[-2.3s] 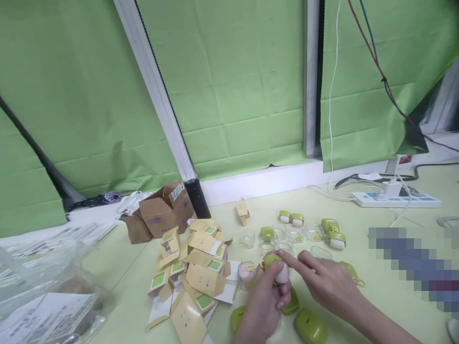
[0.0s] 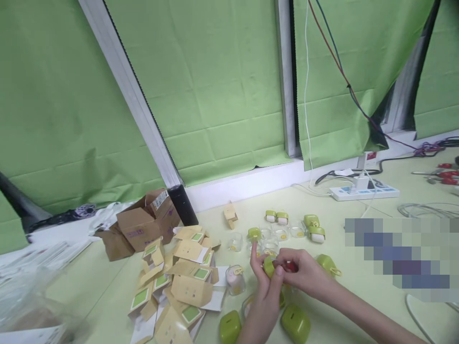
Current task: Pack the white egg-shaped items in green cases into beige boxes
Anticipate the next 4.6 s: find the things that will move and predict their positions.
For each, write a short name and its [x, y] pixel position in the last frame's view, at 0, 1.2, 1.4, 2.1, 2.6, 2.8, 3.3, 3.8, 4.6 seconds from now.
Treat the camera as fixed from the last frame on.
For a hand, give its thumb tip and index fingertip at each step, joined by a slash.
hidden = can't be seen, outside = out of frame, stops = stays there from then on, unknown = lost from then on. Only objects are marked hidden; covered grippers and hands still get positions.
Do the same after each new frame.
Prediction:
small red screwdriver: [288, 266] hidden hidden hidden [276, 258] [287, 269] [282, 263] [277, 257] [285, 265]
green case with loop: [270, 267] [253, 282] stops
green case with loop: [326, 265] [295, 270] [263, 259] [254, 262] [258, 264] [261, 265] [238, 258] [261, 255] [266, 262]
white egg-shaped item: hidden hidden [264, 270] [264, 273] [269, 274] [274, 267] [270, 239] hidden hidden
left hand: [274, 262]/[254, 247] [283, 267]/[278, 249] [255, 250]/[266, 247] [257, 256]/[260, 259] [269, 262]/[258, 253] [265, 256]/[263, 256] [240, 249]/[239, 253] [265, 259]/[258, 247] [274, 269]/[253, 240]
right hand: [277, 273]/[280, 280] [298, 265]/[286, 251] [277, 247]/[274, 251] [285, 267]/[265, 255] [281, 265]/[267, 252] [268, 276]/[266, 264] [271, 242]/[272, 235] [269, 264]/[273, 272] [276, 270]/[278, 276]

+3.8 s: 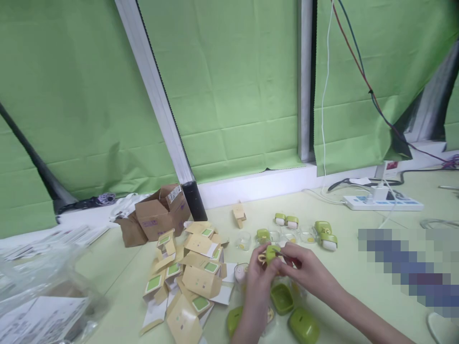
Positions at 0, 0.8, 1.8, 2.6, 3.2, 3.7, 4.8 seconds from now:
small red screwdriver: [288, 258] [296, 267] [288, 240] [318, 228] [279, 258] hidden hidden
green case with loop: [272, 254] [278, 261] [258, 255] [265, 268] hidden hidden hidden
green case with loop: [328, 239] [328, 239] [328, 239] [321, 230] [266, 255] stops
white egg-shaped item: [329, 246] [329, 246] [329, 246] [295, 257] [268, 266] [273, 267] hidden
left hand: [277, 258]/[269, 246] [286, 268]/[264, 239] [266, 258]/[258, 244] [275, 257]/[272, 249] [259, 248]/[268, 248] [272, 256]/[268, 247] [275, 259]/[262, 241]
right hand: [279, 264]/[283, 272] [287, 270]/[289, 276] [291, 243]/[289, 242] [313, 237]/[320, 235] [286, 258]/[286, 268] [285, 263]/[272, 252] [296, 268]/[271, 249]

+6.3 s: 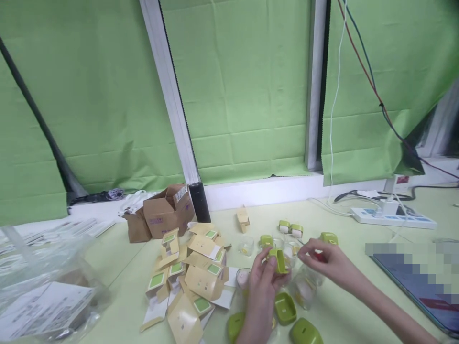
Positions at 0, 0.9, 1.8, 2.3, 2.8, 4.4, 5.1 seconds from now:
small red screwdriver: [317, 255] [327, 256] [327, 227] [315, 245] [298, 271] hidden [300, 270]
green case with loop: [280, 261] [285, 262] [251, 255] [239, 257] stops
green case with loop: [328, 239] [328, 239] [328, 230] [271, 258] [277, 265] hidden [280, 259]
white egg-shaped item: hidden hidden hidden [276, 269] [287, 276] [296, 238] [298, 243]
left hand: [275, 259]/[271, 248] [285, 260]/[283, 252] [281, 261]/[274, 245] [268, 252]/[275, 259] [286, 263]/[280, 263] unknown
right hand: [299, 259]/[298, 263] [312, 257]/[310, 260] [318, 230]/[323, 234] [297, 267]/[296, 277] [299, 278]/[288, 269] [295, 240]/[295, 235] [282, 267]/[291, 283]

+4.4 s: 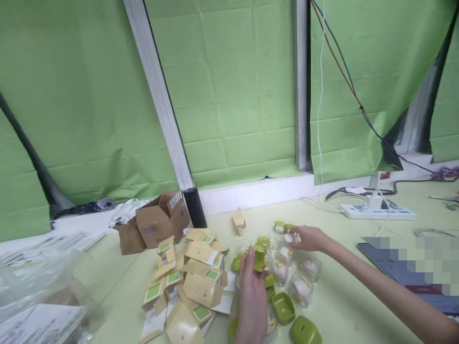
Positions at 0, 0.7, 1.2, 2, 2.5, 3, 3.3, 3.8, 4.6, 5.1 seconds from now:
small red screwdriver: hidden [296, 268] [302, 265] hidden hidden [282, 256] [285, 266] hidden hidden [274, 230]
green case with loop: hidden [277, 259] [284, 264] [261, 269] [245, 262] stops
green case with loop: [263, 242] [263, 242] [263, 242] [263, 242] [259, 232] [261, 263] [269, 266] [273, 268] [255, 259] [257, 257]
white egg-shaped item: hidden hidden hidden hidden hidden [270, 266] [279, 274] [280, 283] [283, 253] [278, 245]
right hand: [291, 239]/[290, 234] [279, 267]/[288, 281] [287, 270]/[298, 275] [285, 232]/[283, 227] [258, 238]/[255, 232] [285, 260]/[287, 269] [291, 270]/[286, 274] [306, 278]/[281, 265] [278, 254]/[279, 250] [269, 240]/[269, 241]

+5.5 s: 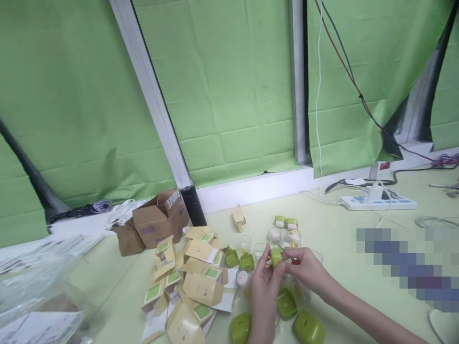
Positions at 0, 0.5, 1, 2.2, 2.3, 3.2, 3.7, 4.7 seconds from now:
small red screwdriver: [293, 260] [293, 255] [277, 214] [278, 262] [282, 262] [282, 256] [270, 237] [302, 261]
green case with loop: [276, 256] [273, 256] [274, 289] hidden hidden [274, 289] stops
green case with loop: [280, 219] [280, 219] [280, 220] [262, 257] [263, 259] [256, 254] [251, 253] [286, 261]
white egg-shaped item: [280, 225] [280, 225] hidden [272, 266] [273, 270] [268, 259] [266, 257] [263, 253]
left hand: [284, 262]/[270, 244] [274, 255]/[267, 243] [280, 302]/[285, 279] [269, 255]/[267, 254] [270, 255]/[269, 257] [253, 250]/[248, 244] [247, 248]/[246, 245] [292, 268]/[275, 246]
right hand: [277, 263]/[279, 272] [280, 259]/[282, 263] [274, 219]/[274, 215] [282, 265]/[283, 277] [285, 266]/[279, 266] [264, 264]/[270, 268] [261, 241]/[261, 244] [283, 270]/[278, 268]

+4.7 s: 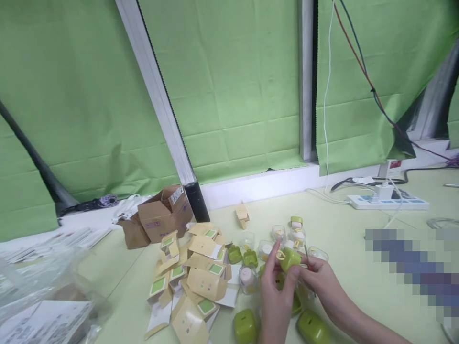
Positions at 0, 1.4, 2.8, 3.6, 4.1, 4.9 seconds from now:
small red screwdriver: [307, 260] [279, 218] [287, 258] [264, 235] [253, 224] [278, 246]
green case with loop: [290, 259] [264, 267] hidden hidden [269, 277] hidden
green case with loop: [296, 220] hidden [265, 255] [265, 257] [230, 250] [262, 244]
white egg-shaped item: [296, 226] hidden [274, 264] [276, 262] [250, 228] hidden
left hand: [297, 267]/[279, 244] [268, 270]/[262, 257] [272, 251]/[268, 247] [282, 261]/[262, 247] [223, 248]/[225, 243] [264, 250]/[252, 240]
right hand: [287, 268]/[282, 265] [280, 223]/[279, 217] [292, 263]/[293, 272] [290, 260]/[280, 259] [250, 235]/[247, 223] [265, 249]/[267, 257]

